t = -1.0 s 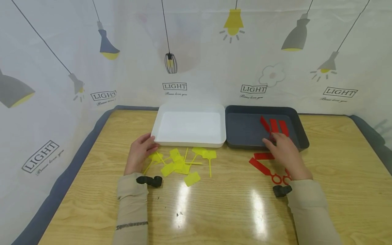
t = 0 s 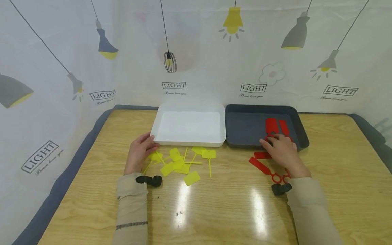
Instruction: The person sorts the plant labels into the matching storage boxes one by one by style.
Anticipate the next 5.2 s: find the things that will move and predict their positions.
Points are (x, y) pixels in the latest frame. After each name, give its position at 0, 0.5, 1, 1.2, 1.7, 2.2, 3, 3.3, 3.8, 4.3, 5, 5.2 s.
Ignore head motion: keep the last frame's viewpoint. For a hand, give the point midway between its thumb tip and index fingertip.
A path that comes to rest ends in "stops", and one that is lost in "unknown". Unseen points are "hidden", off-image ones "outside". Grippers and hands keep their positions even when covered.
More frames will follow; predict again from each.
right hand: (261, 139) (260, 139) (260, 138) (264, 136) (282, 134) (284, 144) (287, 155) (286, 156) (285, 159) (286, 160) (286, 164) (287, 166)

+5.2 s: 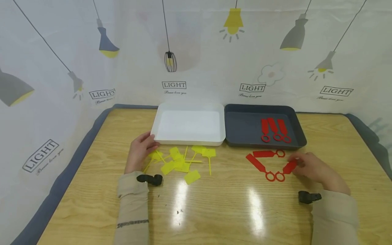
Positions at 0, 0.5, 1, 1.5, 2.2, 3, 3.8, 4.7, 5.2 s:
red ring-top plant label: (287, 169) (286, 166) (288, 165) (288, 165) (289, 165) (290, 164) (293, 149) (289, 134) (280, 127)
right hand: (286, 164) (285, 165) (286, 166) (287, 164) (286, 165) (287, 165) (287, 148) (284, 134) (274, 128)

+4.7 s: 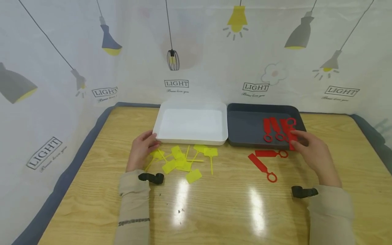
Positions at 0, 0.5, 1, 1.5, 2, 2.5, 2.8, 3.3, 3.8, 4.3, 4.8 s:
red ring-top plant label: (292, 135) (283, 128) (272, 122) (263, 126) (262, 128) (258, 129) stops
right hand: (287, 134) (277, 128) (266, 127) (260, 129) (258, 132) (258, 134) (258, 135) (258, 134) (260, 129) (262, 131) (264, 140)

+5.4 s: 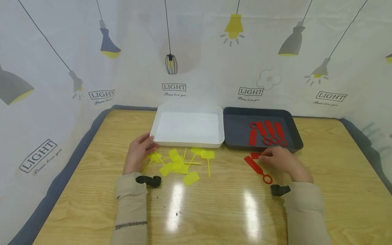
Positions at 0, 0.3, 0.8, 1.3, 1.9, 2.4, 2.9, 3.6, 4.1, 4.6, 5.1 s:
red ring-top plant label: (257, 169) (257, 169) (258, 168) (257, 168) (254, 164) (251, 153) (254, 140) (259, 132) (257, 124) (255, 123) (251, 127)
right hand: (256, 156) (254, 161) (252, 165) (253, 165) (250, 162) (246, 151) (252, 137) (257, 131) (253, 124) (252, 121) (247, 125)

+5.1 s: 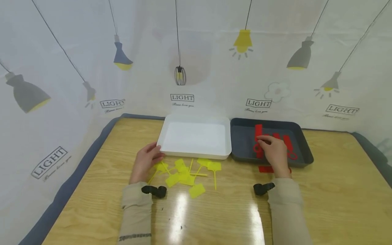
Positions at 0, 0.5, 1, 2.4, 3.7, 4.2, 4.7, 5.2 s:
red ring-top plant label: (258, 139) (256, 142) (254, 144) (253, 146) stops
red ring-top plant label: (273, 169) (273, 169) (273, 169) (273, 169) (273, 169) (273, 169) (273, 169) (278, 176)
right hand: (255, 137) (252, 141) (251, 145) (250, 148) (264, 144) (270, 158) (270, 167) (271, 168)

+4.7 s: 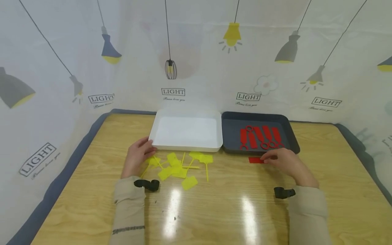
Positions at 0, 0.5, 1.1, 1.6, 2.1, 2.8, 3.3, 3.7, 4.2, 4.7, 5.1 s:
red ring-top plant label: (264, 161) (265, 161) (264, 162) (263, 164) (259, 170) (259, 171) (259, 172) (256, 170) (251, 168) (248, 153) (250, 146)
right hand: (260, 158) (261, 159) (259, 160) (258, 164) (255, 166) (255, 168) (254, 168) (252, 165) (247, 164) (244, 150) (248, 142)

